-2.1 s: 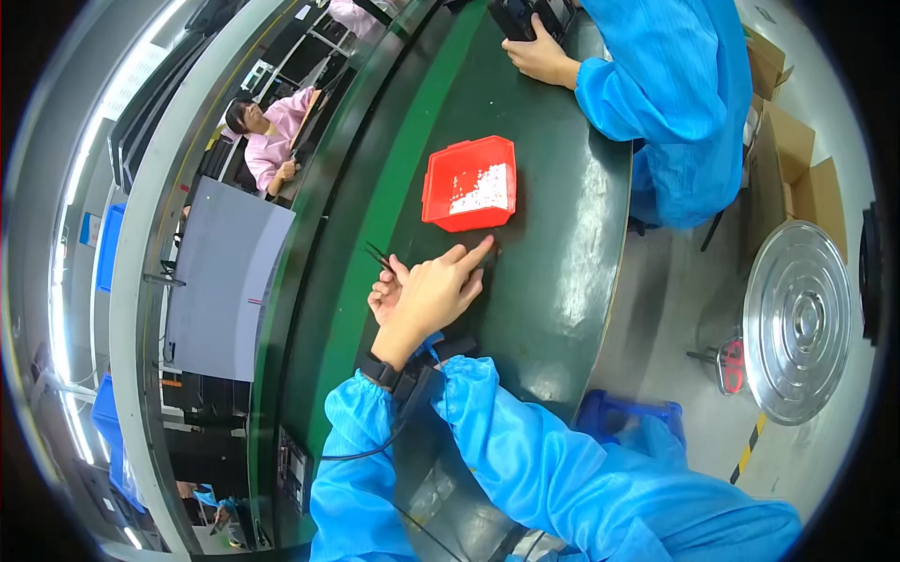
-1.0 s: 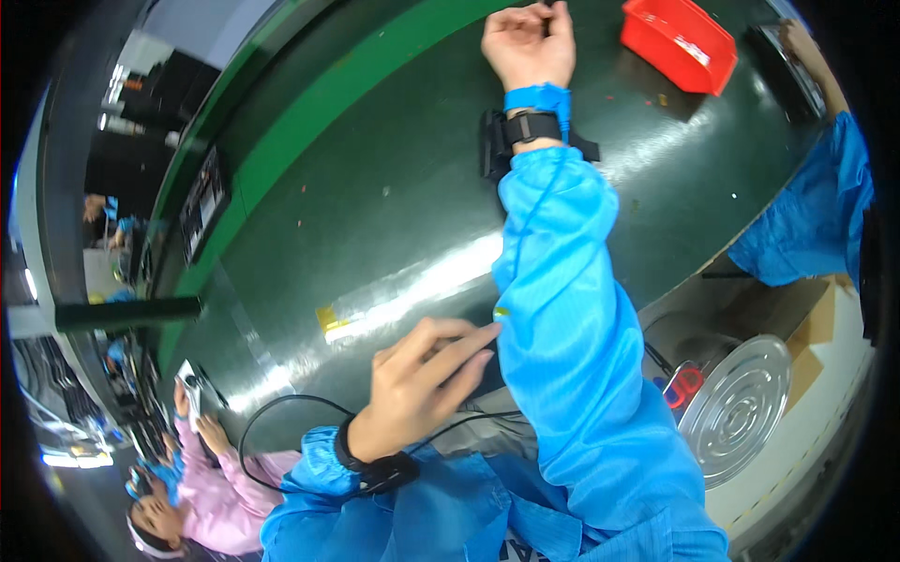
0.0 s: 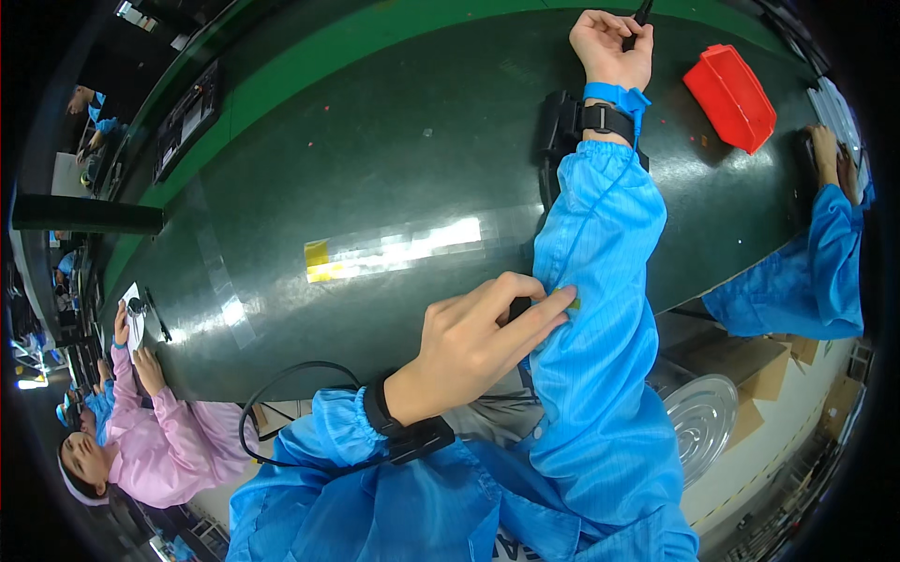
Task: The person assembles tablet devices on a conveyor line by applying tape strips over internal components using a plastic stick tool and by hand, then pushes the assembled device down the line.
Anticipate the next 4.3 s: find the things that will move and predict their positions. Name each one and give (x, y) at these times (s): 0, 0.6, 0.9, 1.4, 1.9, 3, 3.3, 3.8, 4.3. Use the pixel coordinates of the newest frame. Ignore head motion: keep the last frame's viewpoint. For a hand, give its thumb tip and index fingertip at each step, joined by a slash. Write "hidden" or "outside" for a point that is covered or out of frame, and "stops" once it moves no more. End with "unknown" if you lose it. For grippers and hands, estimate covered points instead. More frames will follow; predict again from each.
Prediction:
left hand: (551, 322)/(562, 296) (549, 318)/(557, 291) (553, 308)/(565, 284) (552, 314)/(558, 297) (553, 320)/(556, 302) (555, 305)/(556, 288) (557, 303)/(556, 285) (524, 336)/(535, 320) (549, 316)/(573, 306)

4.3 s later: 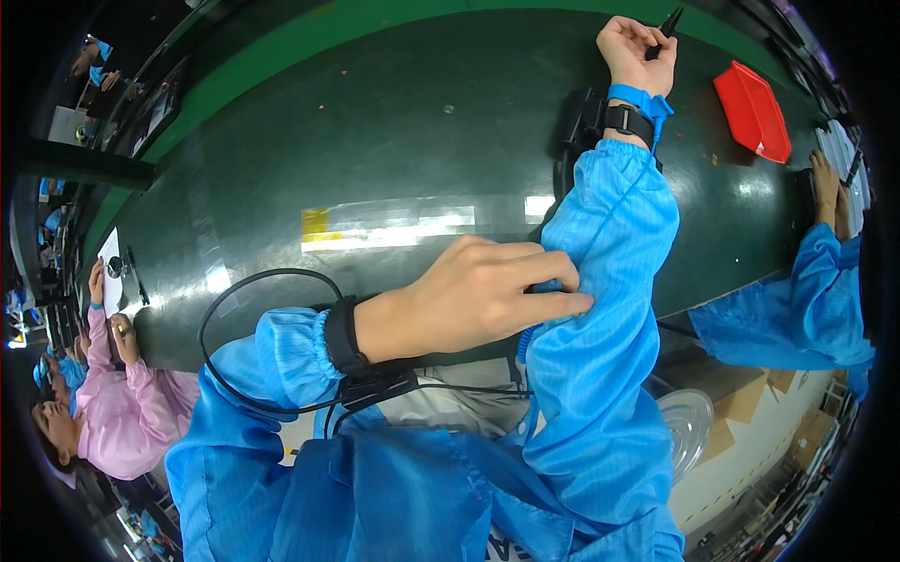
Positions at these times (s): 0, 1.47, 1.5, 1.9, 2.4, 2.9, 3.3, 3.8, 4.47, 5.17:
left hand: (556, 310)/(582, 302) (558, 316)/(568, 306) (558, 317)/(568, 307) (555, 316)/(572, 308) (552, 316)/(566, 308) (553, 307)/(568, 303) (556, 319)/(581, 312) (564, 324)/(591, 309) (558, 322)/(580, 305) (543, 328)/(567, 307)

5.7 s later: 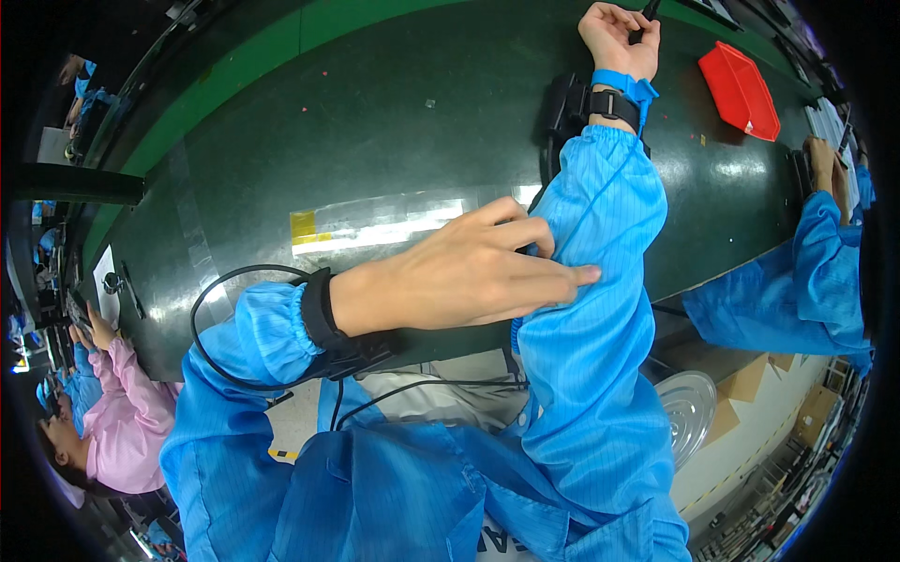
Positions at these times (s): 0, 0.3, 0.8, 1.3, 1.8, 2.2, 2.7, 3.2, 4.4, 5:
left hand: (534, 316)/(559, 297) (540, 312)/(569, 292) (545, 315)/(558, 292) (550, 317)/(581, 287) (549, 317)/(577, 286) (542, 316)/(566, 292) (543, 317)/(579, 286) (527, 308)/(571, 292) (521, 315)/(566, 290) (545, 304)/(596, 278)

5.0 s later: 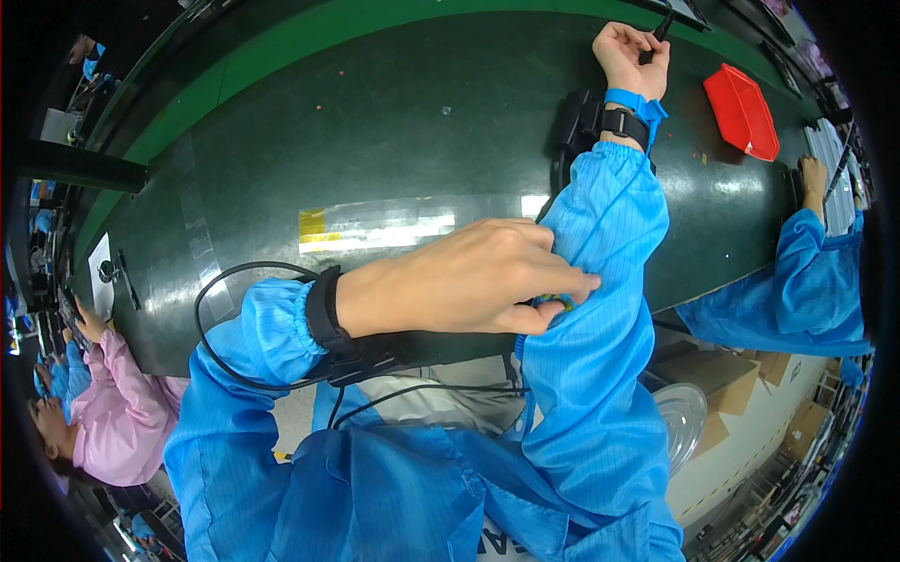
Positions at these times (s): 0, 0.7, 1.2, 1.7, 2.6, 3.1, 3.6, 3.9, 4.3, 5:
black tweezers: (661, 31) (659, 32) (657, 34) (625, 34) (617, 26) (626, 38) (636, 51) (634, 47) (645, 61) (602, 50)
open tablet with exposed battery: (675, 10) (675, 10) (675, 10) (675, 10) (675, 10) (675, 10) (675, 10) outside outside (300, 104)
small yellow tape scrap: (565, 299) hidden hidden (680, 100) hidden hidden hidden hidden hidden hidden
left hand: (549, 310)/(599, 287) (551, 322)/(568, 298) (541, 273)/(539, 262) (671, 89)/(675, 83) (689, 7)/(676, 9) (728, 88)/(725, 83) outside outside outside (283, 147)/(272, 115)
right hand: (667, 41)/(657, 41) (666, 42)/(654, 38) (665, 44)/(655, 44) (631, 40)/(619, 41) (628, 38)/(618, 32) (613, 36)/(612, 29) (633, 46)/(625, 43) (641, 61)/(630, 62) (656, 57)/(644, 62) (628, 39)/(608, 44)

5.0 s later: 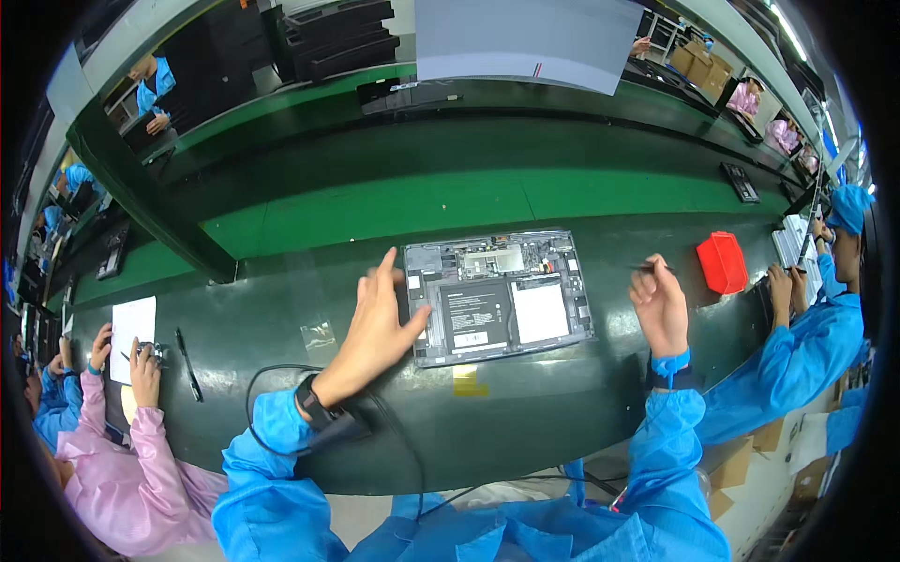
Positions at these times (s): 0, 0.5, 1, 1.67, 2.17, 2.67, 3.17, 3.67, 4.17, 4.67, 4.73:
black tweezers: (652, 267) (581, 235) (560, 283) (542, 315) (532, 322) (531, 323) (528, 323) (528, 323) (548, 310) (560, 309) (559, 309)
open tablet with exposed battery: (496, 296) (496, 293) (495, 323) (487, 336) (485, 339) (484, 336) stops
left hand: (429, 307)/(419, 274) (481, 434)/(488, 387) (453, 370)/(461, 316) (490, 369)/(504, 339) (488, 374)/(504, 341) unknown
right hand: (668, 259)/(657, 264) (577, 233)/(569, 233) (559, 283)/(552, 280) (549, 322)/(555, 305) (543, 333)/(539, 313) (544, 330)/(539, 309) (542, 331)/(535, 311) (541, 330)/(536, 311) (550, 316)/(553, 308) (542, 311)/(552, 312) (542, 309)/(550, 311)

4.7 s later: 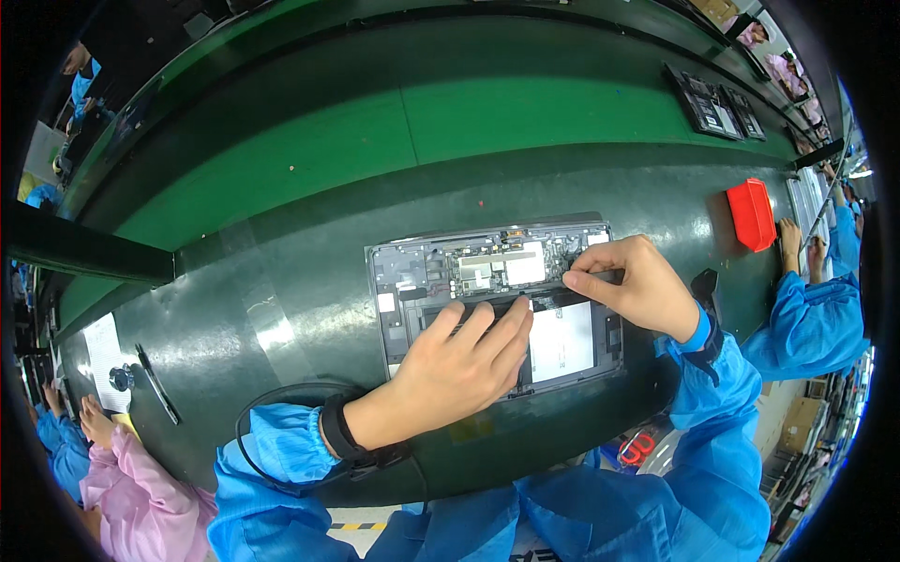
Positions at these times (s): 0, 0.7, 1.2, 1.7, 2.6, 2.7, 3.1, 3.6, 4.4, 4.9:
black tweezers: (591, 277) (587, 277) (589, 279) (560, 251) (551, 331) (551, 331) (603, 477) (592, 417) (583, 427) (637, 407)
yellow tape strip: (486, 436) (486, 436) (486, 436) (486, 436) (486, 436) (486, 436) (486, 436) (486, 436) (518, 417) (573, 396)
left hand: (506, 356)/(522, 317) (509, 355)/(524, 315) (509, 354)/(523, 316) (507, 355)/(524, 316) (505, 358)/(525, 318) (506, 360)/(526, 320) (530, 470)/(524, 462) (518, 481)/(526, 437) (503, 473)/(511, 444) (502, 467)/(527, 435)
right hand: (570, 279)/(577, 277) (564, 284)/(569, 282) (563, 284)/(567, 281) (557, 272)/(572, 249) (561, 310)/(538, 287) (560, 313)/(538, 289) (570, 490)/(575, 467) (555, 423)/(564, 405) (547, 428)/(553, 414) (605, 411)/(627, 394)

